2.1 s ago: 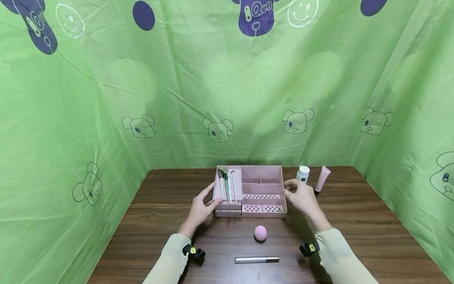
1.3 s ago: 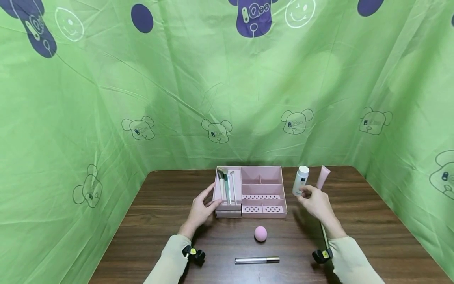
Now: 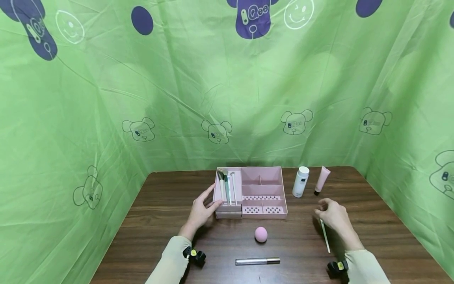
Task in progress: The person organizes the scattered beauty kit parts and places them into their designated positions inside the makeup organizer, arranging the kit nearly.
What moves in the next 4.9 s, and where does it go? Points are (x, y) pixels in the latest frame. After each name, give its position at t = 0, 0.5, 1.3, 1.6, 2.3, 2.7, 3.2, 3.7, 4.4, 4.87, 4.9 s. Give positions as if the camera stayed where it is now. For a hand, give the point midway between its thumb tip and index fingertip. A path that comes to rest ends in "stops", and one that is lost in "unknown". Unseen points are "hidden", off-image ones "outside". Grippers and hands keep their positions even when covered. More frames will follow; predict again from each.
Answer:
thin white makeup brush: (324, 232) (324, 231) (325, 231) (322, 227) (305, 214) (297, 206) (282, 195) (269, 189) (256, 184) (252, 183) (252, 183)
right hand: (319, 208) (321, 216) (320, 219) (316, 215) (301, 201) (294, 193) (279, 183) (265, 176) (253, 173) (249, 172) (248, 172)

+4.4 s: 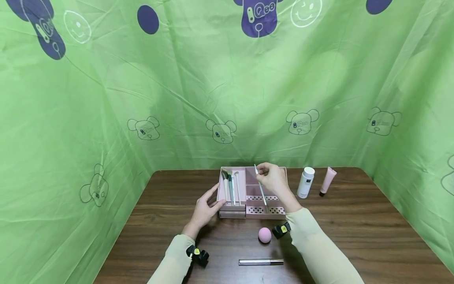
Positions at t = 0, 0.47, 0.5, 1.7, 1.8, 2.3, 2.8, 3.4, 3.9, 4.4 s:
thin white makeup brush: (260, 185) (256, 183) (257, 183) (244, 184) (244, 184) (242, 184) (237, 188) stops
right hand: (257, 173) (253, 172) (253, 172) (242, 172) (242, 171) (240, 172) (236, 172) (239, 173) (248, 176) (253, 185)

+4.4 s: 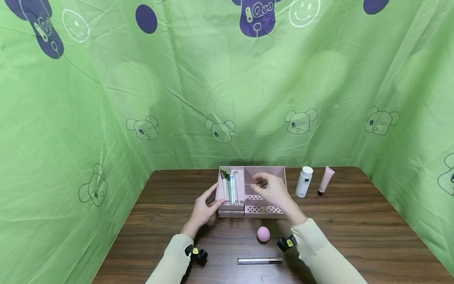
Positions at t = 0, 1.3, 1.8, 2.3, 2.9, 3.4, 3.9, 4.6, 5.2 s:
right hand: (252, 184) (268, 210) (268, 218) (268, 228) (264, 244) (259, 253) (260, 260) (259, 269) (260, 267)

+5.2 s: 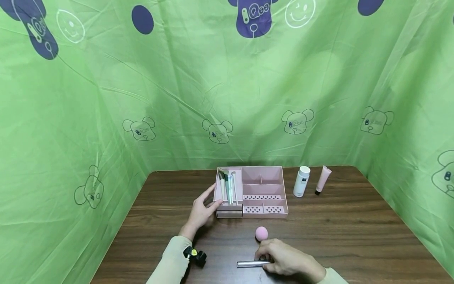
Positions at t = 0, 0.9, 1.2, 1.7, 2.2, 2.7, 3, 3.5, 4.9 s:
silver cosmetic pen: (259, 263) (260, 258) (261, 248) (266, 227) (268, 213) (269, 204) (269, 200) (267, 196) (264, 191)
right hand: (259, 267) (261, 262) (263, 252) (269, 231) (272, 216) (273, 206) (272, 203) (270, 199) (267, 193)

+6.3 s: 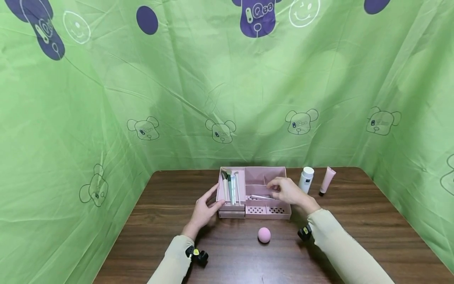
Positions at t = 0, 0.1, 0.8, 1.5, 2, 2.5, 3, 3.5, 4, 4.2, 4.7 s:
right hand: (268, 192) (269, 192) (269, 193) (270, 197) (267, 207) (265, 215) (262, 225) (261, 234) stops

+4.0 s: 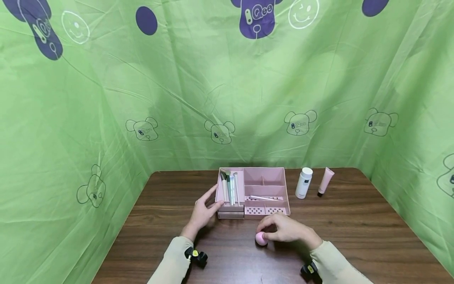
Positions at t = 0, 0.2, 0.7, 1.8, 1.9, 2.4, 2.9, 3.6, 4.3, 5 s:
pink makeup sponge: (261, 237) (261, 237) (260, 235) (255, 216) (255, 215) (253, 210) (253, 206) (254, 204) (253, 209) (253, 209)
right hand: (259, 238) (259, 240) (258, 238) (254, 217) (254, 215) (252, 211) (252, 207) (253, 206) (257, 203) (280, 187)

